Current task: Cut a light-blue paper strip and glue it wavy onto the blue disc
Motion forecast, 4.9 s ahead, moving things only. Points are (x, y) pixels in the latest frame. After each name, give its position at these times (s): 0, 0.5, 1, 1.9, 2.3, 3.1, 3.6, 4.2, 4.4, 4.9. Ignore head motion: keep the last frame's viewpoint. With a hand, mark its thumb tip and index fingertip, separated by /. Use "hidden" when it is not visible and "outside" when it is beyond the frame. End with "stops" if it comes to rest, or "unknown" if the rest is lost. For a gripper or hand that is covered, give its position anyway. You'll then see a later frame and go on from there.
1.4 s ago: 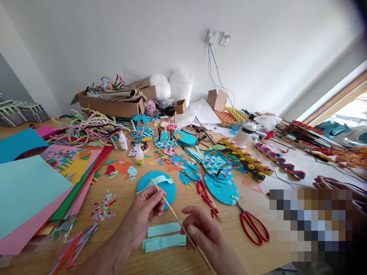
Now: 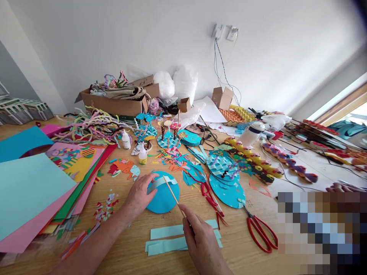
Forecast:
left hand: (154, 189)/(159, 176) (154, 188)/(160, 178) (152, 189)/(159, 180) (151, 190)/(159, 182) (156, 186)/(159, 179) (153, 183)/(159, 180) (157, 186)/(161, 178) (155, 189)/(161, 185) (155, 188)/(161, 186) (156, 189)/(159, 189)
right hand: (188, 222)/(178, 206) (185, 221)/(176, 207) (184, 222)/(175, 208) (183, 223)/(173, 210) (187, 220)/(179, 208) (186, 223)/(178, 210) (185, 224)/(176, 210) (184, 224)/(175, 211) stops

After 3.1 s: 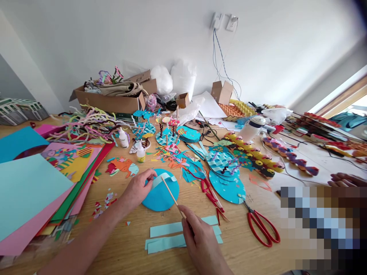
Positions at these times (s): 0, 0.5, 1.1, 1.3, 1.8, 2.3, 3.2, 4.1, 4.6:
left hand: (151, 181)/(158, 179) (156, 184)/(160, 176) (154, 187)/(160, 183) (154, 186)/(159, 184) (154, 187)/(158, 187) (155, 187)/(158, 187) (156, 188)/(159, 187) (151, 184)/(156, 181) (152, 187)/(158, 185)

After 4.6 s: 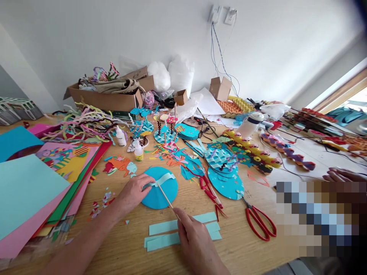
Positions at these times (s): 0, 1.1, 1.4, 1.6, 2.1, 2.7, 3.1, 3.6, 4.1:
left hand: (150, 186)/(156, 183) (143, 182)/(149, 181) (147, 206)/(157, 208) (147, 209)/(160, 209) (146, 210)/(158, 209) (146, 211)/(158, 205) stops

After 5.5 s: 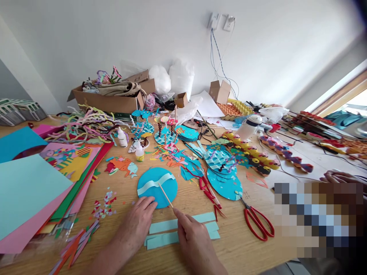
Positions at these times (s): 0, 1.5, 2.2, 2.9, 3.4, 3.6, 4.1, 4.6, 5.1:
glue bottle with yellow label: (139, 153) (139, 153) (139, 153) (139, 153) (139, 153) (139, 153) (139, 149) (182, 196) (198, 193)
long thin wooden stick: (177, 216) (176, 214) (192, 213) (239, 225) (233, 219) (232, 219) (222, 207) (227, 217) (227, 217)
left hand: (148, 211)/(159, 205) (148, 211)/(159, 206) (148, 211)/(158, 205) (147, 206)/(154, 202) (133, 175)/(133, 168) (137, 164)/(133, 155) (146, 153)/(142, 149) (181, 192)/(183, 190) (182, 226)/(187, 225)
right hand: (182, 227)/(171, 209) (180, 223)/(169, 207) (194, 219)/(185, 206) (242, 228)/(234, 221) (237, 223)/(232, 218) (239, 223)/(236, 216) (225, 218)/(219, 211) (191, 207)/(190, 191) (195, 199)/(199, 187)

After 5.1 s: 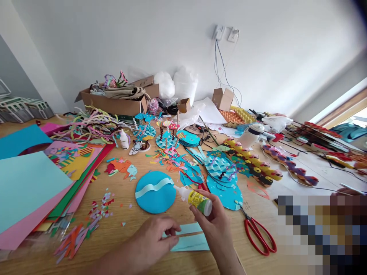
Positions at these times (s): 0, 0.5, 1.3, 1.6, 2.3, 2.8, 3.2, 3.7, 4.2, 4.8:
glue bottle with yellow label: (196, 199) (184, 193) (180, 198) (177, 198) (176, 201) (175, 199) (175, 200) (175, 199) (173, 200) (172, 196)
left hand: (178, 233)/(183, 233) (160, 214)/(169, 205) (159, 212)/(168, 205) (160, 212)/(168, 205) stops
right hand: (192, 206)/(197, 193) (181, 197)/(185, 188) (178, 201)/(182, 195) (176, 203)/(178, 193) (178, 207)/(174, 197) (176, 203)/(175, 192) (178, 207)/(170, 195) (175, 207)/(170, 196) (176, 207)/(169, 194) (174, 207)/(165, 199)

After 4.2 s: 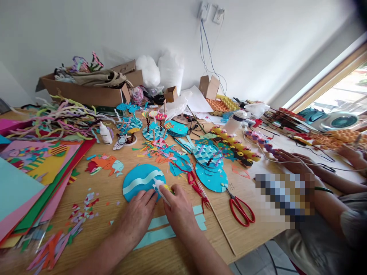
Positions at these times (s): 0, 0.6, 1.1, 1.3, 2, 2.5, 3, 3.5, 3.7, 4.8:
glue bottle with yellow label: (163, 191) (162, 188) (168, 189) (173, 193) (181, 184) (171, 183) (171, 182) (169, 183) (169, 183) (169, 187)
right hand: (167, 197)/(159, 186) (165, 197)/(156, 191) (172, 198)/(163, 186) (177, 200)/(173, 187) (179, 186)/(184, 179) (167, 187)/(170, 178) (168, 185)/(170, 177) (165, 184)/(167, 177) (164, 183)/(167, 177) (166, 190)/(168, 181)

